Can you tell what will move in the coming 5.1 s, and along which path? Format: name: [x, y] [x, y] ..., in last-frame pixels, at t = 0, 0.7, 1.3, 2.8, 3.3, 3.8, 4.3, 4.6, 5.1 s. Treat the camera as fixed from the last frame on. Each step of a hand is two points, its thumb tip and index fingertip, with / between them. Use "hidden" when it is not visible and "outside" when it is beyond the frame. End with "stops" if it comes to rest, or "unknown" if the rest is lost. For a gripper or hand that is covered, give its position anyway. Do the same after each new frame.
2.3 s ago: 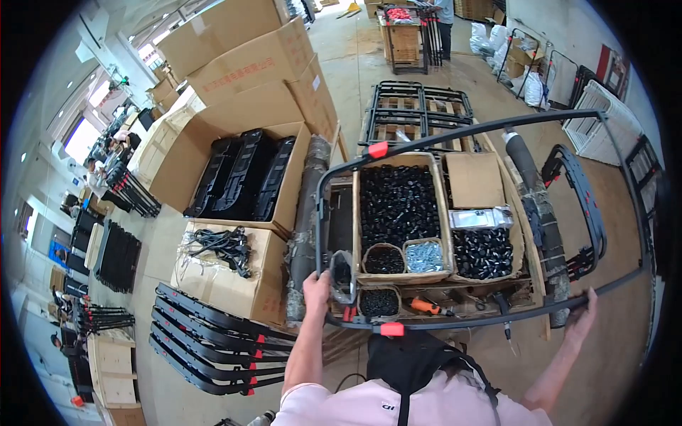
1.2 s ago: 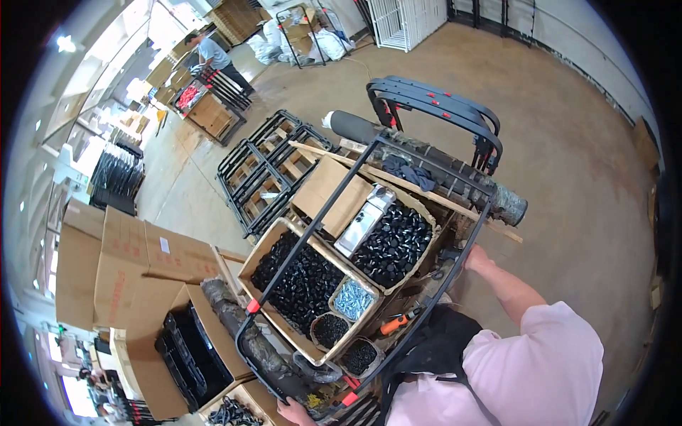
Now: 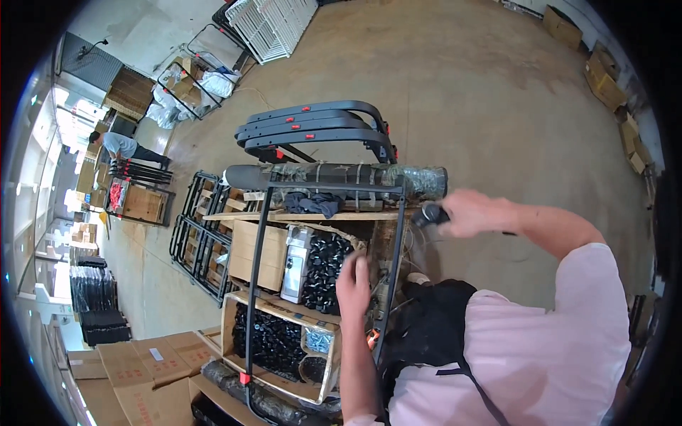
black pneumatic drill with air hose: [430, 215] [411, 167] [406, 178] [218, 174] [222, 171] [228, 170] [218, 180] [221, 292] [279, 403]
left hand: [363, 261]/[364, 254] [401, 163]/[406, 157] [401, 170]/[405, 164] [224, 165]/[235, 161] [231, 165]/[241, 161] [235, 164]/[243, 161] [232, 195]/[237, 194] [251, 292]/[269, 280] [284, 383]/[298, 382]
right hand: [448, 230]/[451, 223] [418, 188]/[432, 191] [418, 195]/[432, 197] [252, 179]/[259, 179] [253, 177]/[264, 177] [260, 181]/[268, 178] [250, 181]/[255, 175] [268, 272]/[257, 255] [316, 386]/[288, 381]

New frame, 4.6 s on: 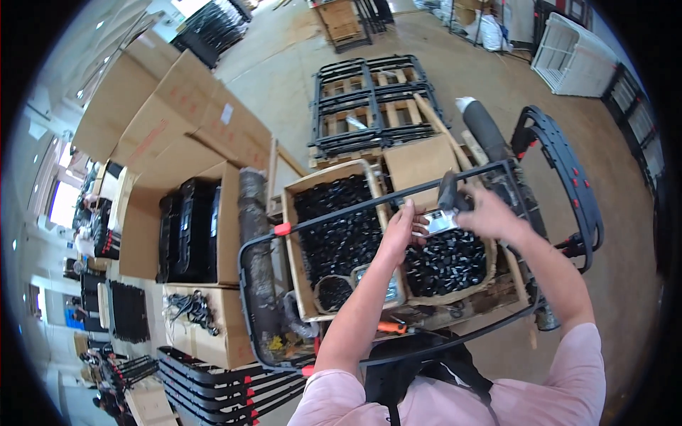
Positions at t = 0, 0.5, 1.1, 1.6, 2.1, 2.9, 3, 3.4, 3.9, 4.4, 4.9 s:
black pneumatic drill with air hose: [451, 196] [310, 287] [299, 280] [300, 278] [300, 275] [298, 272] [298, 271] [300, 274] [299, 278] [309, 276] [308, 273]
left hand: [408, 201]/[425, 211] [303, 274]/[307, 284] [296, 264]/[299, 275] [297, 263]/[298, 271] [298, 260]/[295, 268] [299, 255]/[291, 263] [300, 256]/[290, 263] [301, 259]/[291, 266] [300, 264]/[293, 270] [310, 263]/[299, 269] [310, 260]/[297, 267]
right hand: [458, 221]/[460, 194] [323, 310]/[311, 280] [311, 296]/[308, 274] [309, 295]/[307, 272] [308, 293]/[306, 266] [306, 289]/[303, 271] [306, 290]/[304, 272] [308, 293]/[305, 276] [310, 296]/[306, 277] [320, 294]/[318, 268] [320, 293]/[319, 268]

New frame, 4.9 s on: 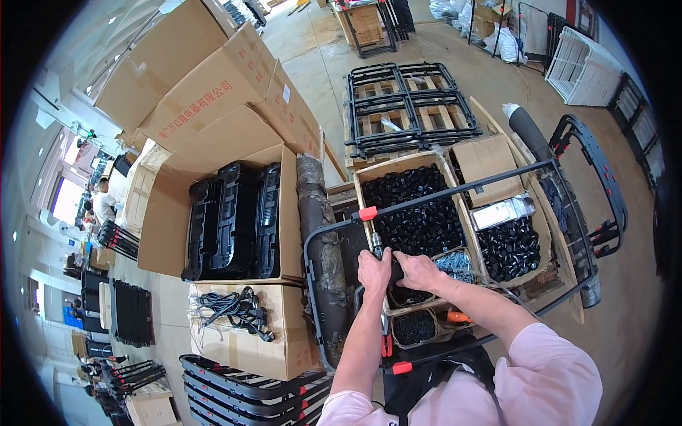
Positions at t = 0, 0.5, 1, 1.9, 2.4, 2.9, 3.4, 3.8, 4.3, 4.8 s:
black pneumatic drill with air hose: [386, 263] [386, 258] [386, 254] [388, 258] [389, 262] [408, 298] [418, 398] [404, 396] [401, 389] [400, 385]
left hand: [389, 249]/[371, 257] [388, 246]/[370, 253] [388, 242]/[370, 249] [391, 245]/[372, 251] [393, 248]/[373, 253] [409, 287]/[389, 290] [424, 393]/[417, 395] [407, 388]/[404, 391] [404, 381]/[400, 381] [403, 376]/[397, 378]
right hand: [400, 283]/[399, 256] [398, 280]/[398, 252] [398, 276]/[397, 248] [400, 280]/[398, 260] [402, 282]/[396, 261] [419, 325]/[418, 297] [435, 414]/[430, 395] [419, 411]/[416, 392] [412, 407]/[414, 389] [412, 403]/[414, 388]

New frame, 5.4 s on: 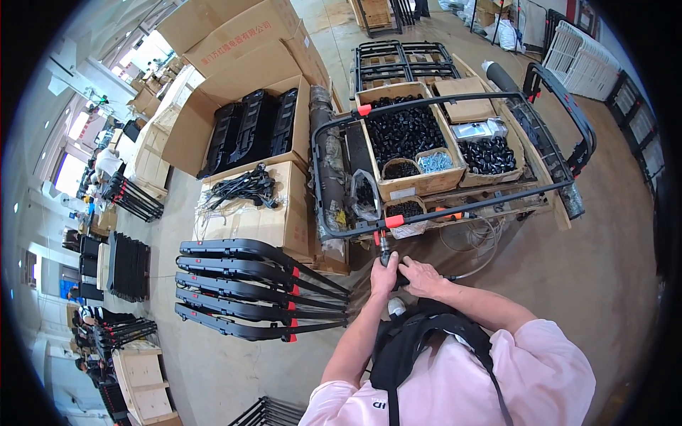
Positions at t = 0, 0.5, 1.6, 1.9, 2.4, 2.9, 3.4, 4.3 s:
black pneumatic drill with air hose: [392, 266] [393, 270] [408, 272] [408, 269] [408, 264] [407, 262] [406, 268] [477, 248]
left hand: [396, 253]/[389, 262] [397, 259]/[390, 267] [410, 261]/[404, 268] [409, 258]/[402, 267] [409, 253]/[400, 261] [409, 250]/[400, 258] [410, 256]/[403, 264] [462, 259]/[454, 256]
right hand: [405, 288]/[404, 271] [406, 294]/[406, 277] [419, 294]/[419, 272] [420, 292]/[420, 270] [419, 287]/[419, 262] [418, 286]/[417, 267] [420, 291]/[419, 273] [475, 276]/[482, 256]

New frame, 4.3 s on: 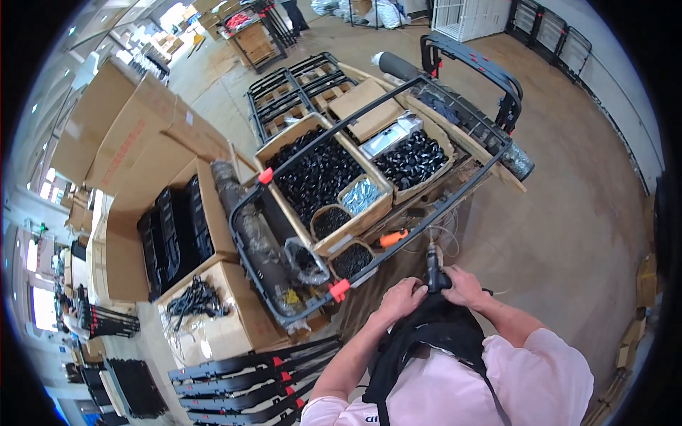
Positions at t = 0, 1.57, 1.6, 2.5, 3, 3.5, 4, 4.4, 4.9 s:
black pneumatic drill with air hose: [435, 273] hidden hidden hidden [466, 196] stops
black threaded knob: hidden [399, 124] [403, 119] [410, 85] stops
black threaded knob: hidden hidden hidden [484, 158] [508, 160] stops
left hand: [424, 287]/[416, 284] [403, 125]/[398, 123] [404, 120]/[400, 118] [409, 86]/[413, 80] [408, 85]/[411, 81] [411, 82]/[413, 78] stops
right hand: [445, 292]/[444, 269] [410, 201]/[411, 199] [409, 199]/[411, 198] [482, 162]/[475, 155] [507, 165]/[506, 155] [514, 164]/[514, 155] [508, 161]/[513, 158] [507, 156]/[514, 156] [507, 158]/[518, 160]

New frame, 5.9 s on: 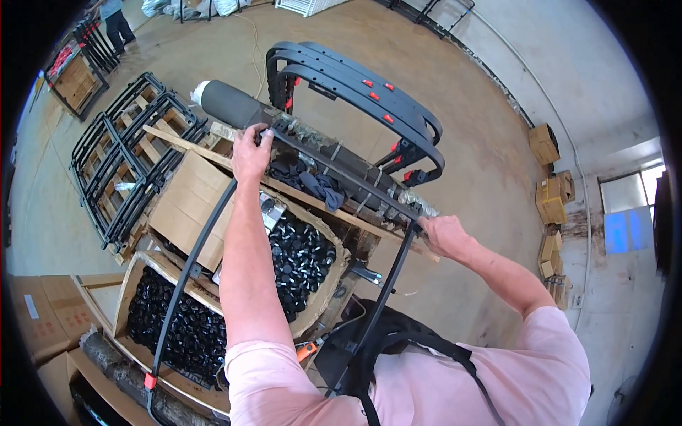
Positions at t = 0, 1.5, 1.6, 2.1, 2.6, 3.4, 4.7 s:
black tubular metal frame with red clips: [195, 250] [189, 263] [185, 269] [185, 266] [178, 279] stops
bundled black power cord: hidden hidden hidden hidden hidden outside [279, 410]
left hand: [264, 134]/[259, 127] [266, 137]/[245, 146] [271, 137]/[258, 143] [254, 186]/[240, 183] outside outside outside
right hand: [431, 235]/[431, 231] [409, 232]/[421, 226] [411, 234]/[421, 225] [409, 218]/[420, 216] [401, 201]/[412, 194] [397, 300]/[407, 297] [188, 337]/[196, 352]

